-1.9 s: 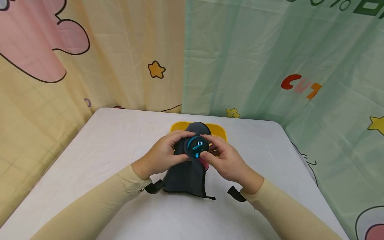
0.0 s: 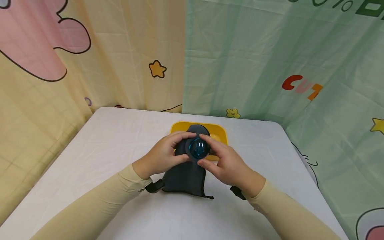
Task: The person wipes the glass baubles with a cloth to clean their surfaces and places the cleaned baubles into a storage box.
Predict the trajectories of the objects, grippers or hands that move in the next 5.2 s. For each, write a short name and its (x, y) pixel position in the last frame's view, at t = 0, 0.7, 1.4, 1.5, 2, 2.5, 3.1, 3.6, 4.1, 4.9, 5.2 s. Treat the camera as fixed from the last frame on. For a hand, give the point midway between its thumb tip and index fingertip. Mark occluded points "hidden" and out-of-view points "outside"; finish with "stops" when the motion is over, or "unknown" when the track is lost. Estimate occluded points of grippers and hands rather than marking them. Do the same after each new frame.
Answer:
dark gray cleaning cloth: (185, 169) (184, 170) (186, 171) (185, 171) (186, 171) (185, 170) (184, 170) (186, 171) (185, 171) (176, 158) (157, 154)
blue glass bauble: (200, 148) (199, 149) (199, 149) (199, 150) (200, 149) (200, 147) (200, 149) (200, 148) (201, 149) (204, 141) (207, 136)
left hand: (193, 147) (192, 148) (193, 148) (193, 148) (194, 147) (193, 146) (192, 147) (193, 147) (193, 148) (178, 140) (157, 133)
right hand: (197, 148) (197, 149) (199, 145) (198, 146) (198, 150) (199, 148) (198, 147) (200, 148) (197, 150) (202, 140) (205, 136)

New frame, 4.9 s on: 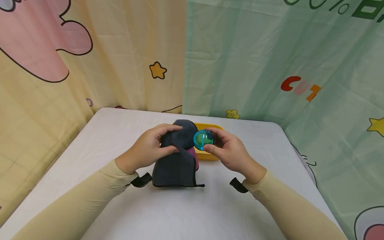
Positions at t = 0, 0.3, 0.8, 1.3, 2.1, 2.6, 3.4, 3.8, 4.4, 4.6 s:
dark gray cleaning cloth: (176, 157) (158, 153) (134, 153) (134, 155) (140, 157) (143, 160) stops
blue glass bauble: (204, 140) (207, 136) (205, 134) (202, 137) (197, 134) (196, 143) (196, 144) (191, 146) stops
left hand: (179, 140) (158, 132) (132, 133) (133, 136) (140, 138) (145, 143) (144, 142) (145, 143) stops
right hand: (202, 140) (205, 136) (203, 133) (199, 137) (195, 135) (194, 143) (195, 143) (186, 147) (179, 179) (179, 177)

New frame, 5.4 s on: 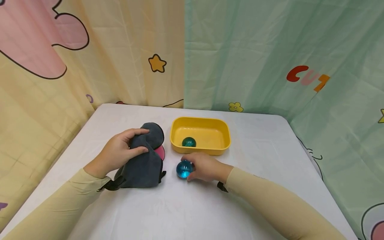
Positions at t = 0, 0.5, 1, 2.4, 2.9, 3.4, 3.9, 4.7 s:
dark gray cleaning cloth: (145, 158) (155, 159) (167, 160) (179, 165) stops
blue glass bauble: (185, 169) (182, 150) (186, 141) (193, 143) stops
left hand: (147, 142) (156, 142) (171, 141) (185, 142) stops
right hand: (182, 172) (180, 154) (184, 145) (192, 143) (191, 145) (193, 142) (193, 145) (194, 141)

